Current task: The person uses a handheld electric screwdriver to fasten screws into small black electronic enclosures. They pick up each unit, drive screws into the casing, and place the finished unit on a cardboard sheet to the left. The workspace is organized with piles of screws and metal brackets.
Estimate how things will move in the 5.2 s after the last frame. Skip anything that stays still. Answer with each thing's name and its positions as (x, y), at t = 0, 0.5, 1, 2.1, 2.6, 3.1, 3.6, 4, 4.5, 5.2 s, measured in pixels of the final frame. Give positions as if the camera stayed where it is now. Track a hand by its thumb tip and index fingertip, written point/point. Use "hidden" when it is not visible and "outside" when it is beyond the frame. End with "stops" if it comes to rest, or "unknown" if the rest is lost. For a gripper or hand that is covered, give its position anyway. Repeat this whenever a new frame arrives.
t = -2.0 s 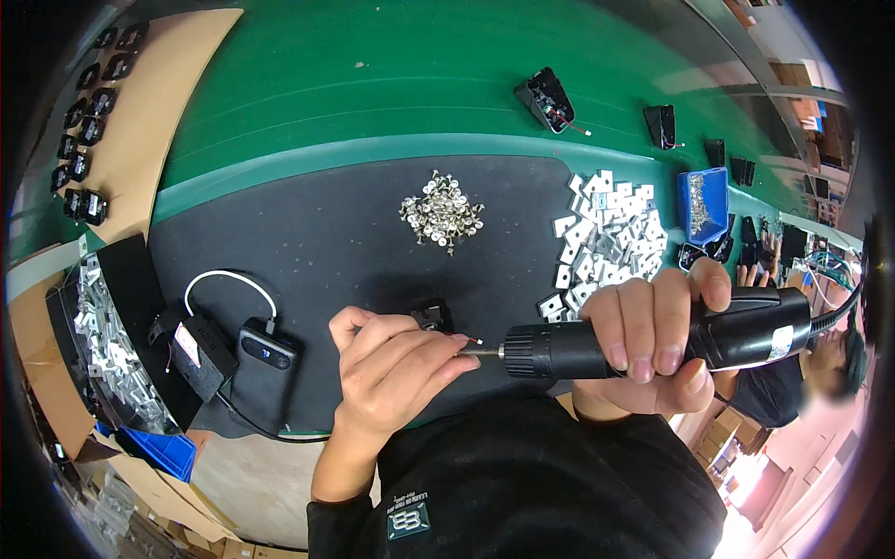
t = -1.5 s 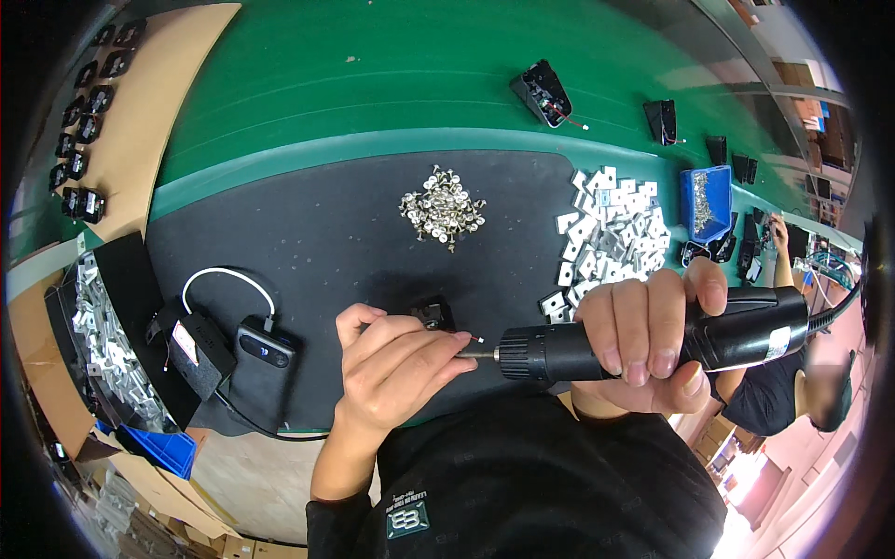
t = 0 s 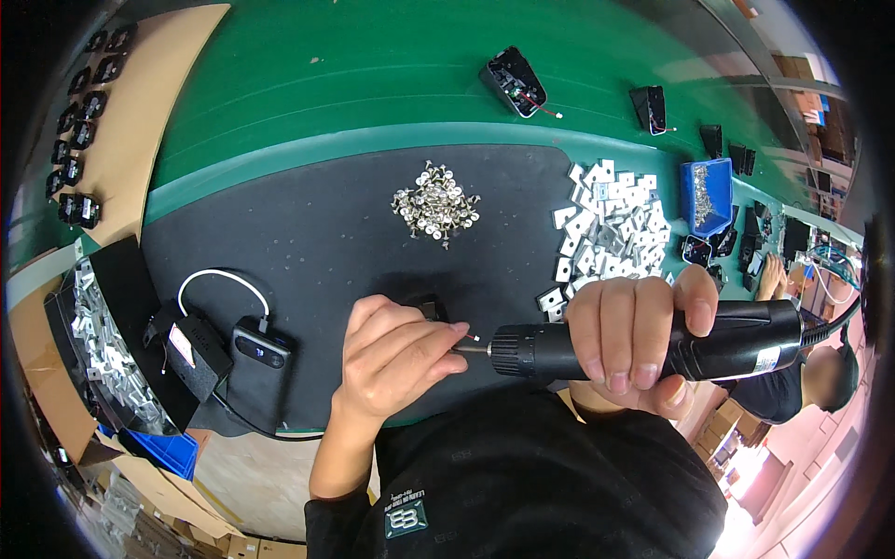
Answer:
black electric screwdriver: (647, 345) (621, 343) (600, 346) (640, 288) (708, 276) (734, 313) (670, 273) (601, 244) (660, 256) (679, 258)
small black electronic enclosure: (428, 313) (431, 322) (433, 323) (101, 145) (89, 174) (97, 167) stops
small black electronic enclosure: (515, 82) (515, 82) (515, 82) (515, 82) (515, 82) (515, 82) (515, 82) (515, 82) (515, 82) (441, 62)
small metal bracket: hidden hidden hidden hidden hidden hidden hidden hidden (450, 317) (408, 87)
small silver screw: hidden hidden hidden hidden hidden hidden hidden (427, 246) (471, 247) (543, 231)
left hand: (477, 371)/(448, 327) (442, 346)/(418, 282) (447, 343)/(430, 273) (112, 158)/(81, 129) (105, 169)/(81, 143) (523, 322)/(544, 301) (540, 323)/(547, 310) (472, 348)/(478, 322) (447, 324)/(435, 310) (399, 88)/(382, 75)
right hand: (671, 404)/(709, 320) (587, 379)/(645, 308) (552, 382)/(608, 326) (603, 295)/(645, 239) (708, 304)/(731, 239) (748, 338)/(770, 270) (654, 298)/(680, 207) (561, 263)/(598, 174) (664, 280)/(686, 193) (671, 286)/(689, 232)

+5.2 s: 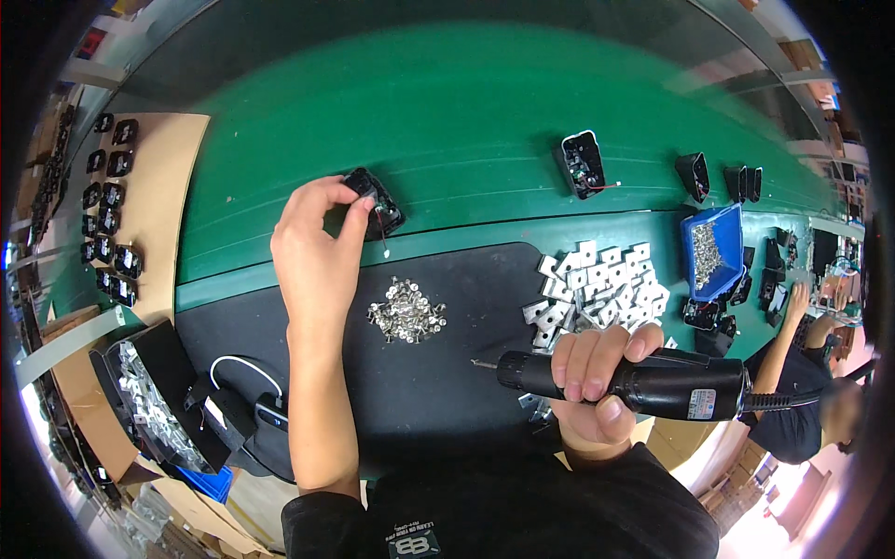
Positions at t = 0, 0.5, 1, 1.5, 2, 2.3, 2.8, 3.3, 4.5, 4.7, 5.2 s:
black electric screwdriver: (622, 382) (620, 396) (624, 389) (619, 380) (612, 384) (612, 389) (587, 444) (559, 470) (523, 447) (529, 446) (512, 452)
small black electronic enclosure: (371, 203) (362, 199) (344, 200) (339, 197) (326, 191) (358, 369) (372, 392) (372, 392) (372, 392) (372, 392) (402, 408)
small metal bracket: (371, 198) (362, 191) (338, 202) (342, 190) (326, 181) (362, 366) hidden hidden hidden hidden (405, 399)
small silver screw: (474, 362) (471, 382) (480, 378) (477, 371) (462, 379) (457, 380) (417, 428) (414, 438) (380, 421) (384, 421) (371, 426)
left hand: (362, 202)/(345, 191) (360, 195)/(343, 167) (338, 205)/(326, 195) (338, 193)/(321, 194) (318, 182)/(303, 168) (346, 357)/(334, 332) (430, 420)/(410, 399) (426, 425)/(426, 411) (371, 438)/(338, 403) (384, 422)/(348, 377) (403, 419)/(387, 377)
right hand: (605, 412)/(643, 349) (600, 425)/(628, 357) (592, 414)/(630, 354) (596, 409)/(622, 342) (588, 411)/(620, 345) (606, 415)/(636, 343) (605, 472)/(641, 402) (586, 507)/(623, 441) (540, 486)/(579, 404) (551, 484)/(591, 403) (517, 489)/(556, 417)

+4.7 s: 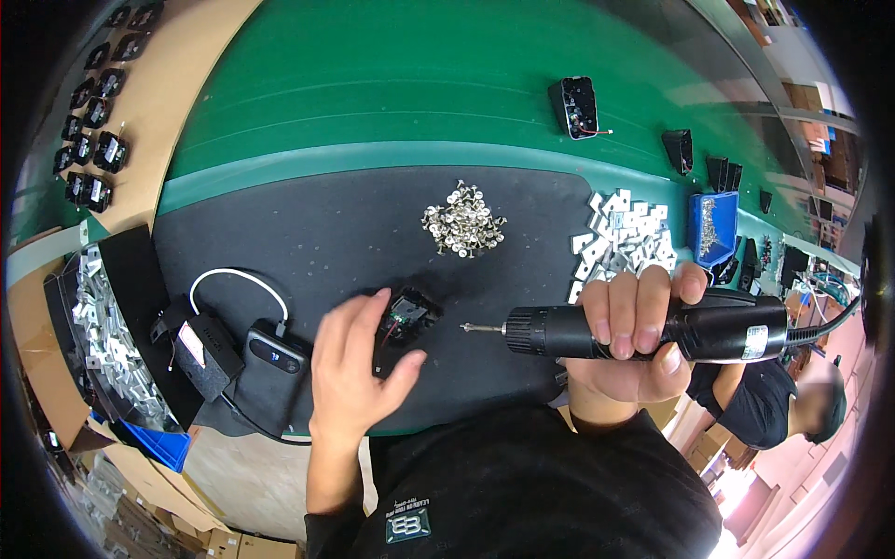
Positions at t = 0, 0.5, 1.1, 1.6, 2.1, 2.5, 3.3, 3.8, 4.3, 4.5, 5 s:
black electric screwdriver: (645, 331) (633, 338) (630, 336) (628, 348) (627, 332) (624, 349) (618, 350) (684, 321) (659, 316) (661, 312) (680, 301)
small black electronic enclosure: (408, 316) (442, 334) (459, 333) (461, 329) (458, 330) (451, 332) (455, 337) (467, 328) (379, 245) (172, 76) (136, 97)
small metal bracket: hidden (441, 328) (456, 331) (458, 329) (457, 328) (454, 328) (454, 336) (460, 318) (381, 225) hidden hidden
left hand: (414, 356)/(380, 297) (426, 357)/(429, 298) (465, 361)/(448, 309) (467, 357)/(452, 307) (467, 356)/(455, 306) (463, 358)/(455, 306) (462, 364)/(464, 313) (431, 372)/(453, 288) (392, 273)/(368, 176) (199, 98)/(166, 42) (187, 107)/(159, 55)
right hand: (674, 364)/(698, 280) (644, 376)/(672, 294) (615, 372)/(651, 302) (582, 384)/(627, 336) (564, 368)/(611, 323) (548, 387)/(588, 341) (576, 398)/(602, 361) (677, 349)/(718, 290) (657, 326)/(684, 279) (656, 332)/(682, 282) (685, 329)/(708, 287)

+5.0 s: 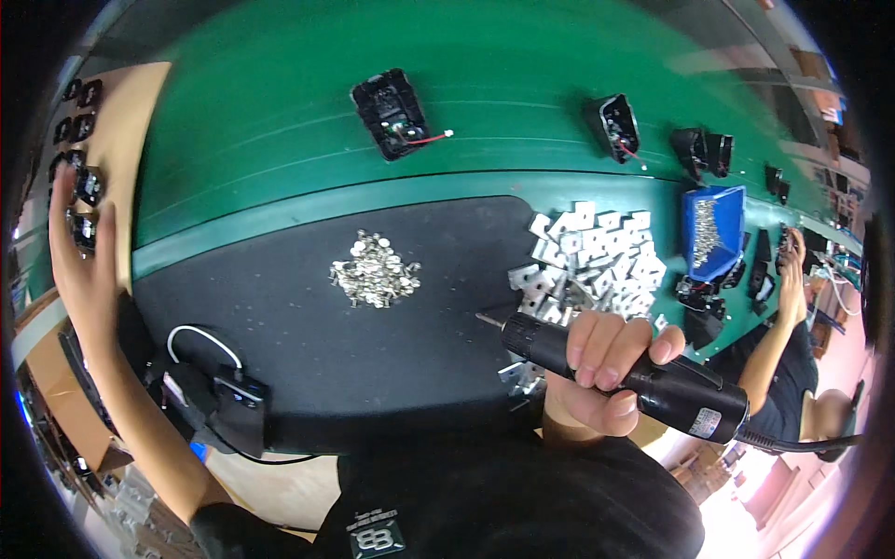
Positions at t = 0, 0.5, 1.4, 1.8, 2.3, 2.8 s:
black electric screwdriver: (625, 370) (613, 415) (623, 382) (614, 377) (632, 389) (617, 419)
small black electronic enclosure: (390, 115) (390, 115) (390, 115) (334, 123) (311, 121) (309, 330)
small metal bracket: hidden hidden (384, 336) (350, 122) (321, 116) (303, 328)
small silver screw: hidden hidden (442, 304) (447, 334) (462, 349) (445, 374)
left hand: (113, 216)/(76, 184) (496, 379)/(494, 367) (378, 345)/(370, 338) (326, 138)/(319, 123) (314, 124)/(301, 110) (279, 330)/(264, 307)
right hand: (624, 409)/(670, 351) (632, 458)/(687, 390) (663, 483)/(719, 355) (635, 431)/(667, 361) (647, 442)/(669, 373) (662, 468)/(696, 396)

